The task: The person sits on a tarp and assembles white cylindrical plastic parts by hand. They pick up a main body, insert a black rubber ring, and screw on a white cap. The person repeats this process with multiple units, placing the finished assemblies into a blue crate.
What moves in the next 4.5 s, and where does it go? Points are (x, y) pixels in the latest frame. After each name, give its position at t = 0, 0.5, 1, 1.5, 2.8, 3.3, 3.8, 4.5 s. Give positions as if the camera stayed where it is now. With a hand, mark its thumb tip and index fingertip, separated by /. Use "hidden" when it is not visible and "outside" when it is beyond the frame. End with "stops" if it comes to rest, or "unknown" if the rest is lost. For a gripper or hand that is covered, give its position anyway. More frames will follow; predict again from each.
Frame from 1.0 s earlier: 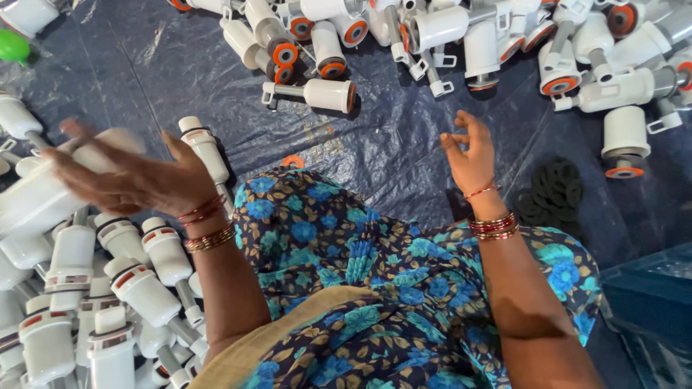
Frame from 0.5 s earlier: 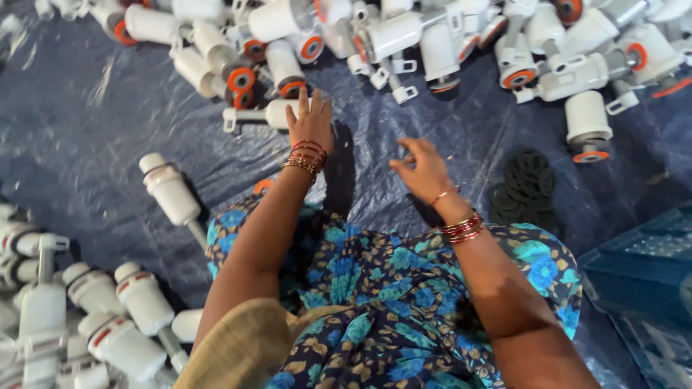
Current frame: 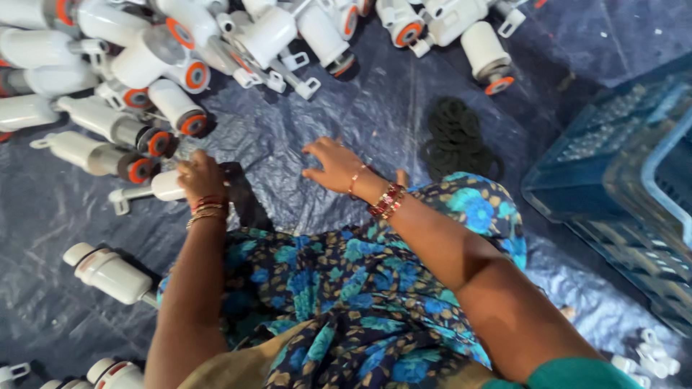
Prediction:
white valve body with grey stem and orange seal: (168, 186) (216, 156) (305, 196) (305, 196) (305, 196) (325, 193) (292, 154) (287, 133)
white slotted cap: hidden hidden hidden hidden (612, 207) (605, 199) (598, 146) (364, 130)
blue plastic crate: (627, 184) (627, 184) (627, 184) outside (665, 226) (588, 172) stops
left hand: (214, 163)/(203, 154) (215, 191)/(181, 176) (261, 193)/(235, 177) (255, 193)/(235, 179) (261, 202)/(243, 188) (339, 223)/(304, 187) (281, 164)/(273, 167) (267, 169)/(282, 149)
right hand: (306, 174)/(307, 150) (318, 128)/(327, 111) (584, 212)/(683, 179) (641, 281)/(663, 284) (532, 191)/(552, 176) (586, 194)/(627, 184) (587, 150)/(633, 135) (367, 127)/(377, 115)

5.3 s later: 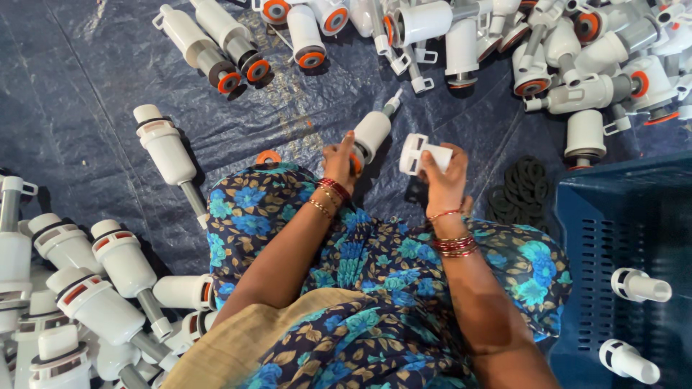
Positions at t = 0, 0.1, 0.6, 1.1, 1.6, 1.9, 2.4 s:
white valve body with grey stem and orange seal: (372, 131) (376, 127) (396, 119) stops
white slotted cap: (424, 157) (416, 159) (398, 163) (401, 166) (397, 168) (391, 169) (391, 175)
left hand: (353, 135)/(343, 142) (362, 139)/(355, 138) (384, 154)/(393, 145) (389, 159)/(395, 144) (390, 155)/(391, 144) (384, 154)/(383, 146) (387, 163)/(386, 150)
right hand: (427, 154)/(444, 146) (417, 157)/(438, 145) (383, 182)/(404, 153) (417, 161)/(419, 147) (410, 160)/(412, 148) (401, 162)/(408, 149) (400, 167)/(405, 154)

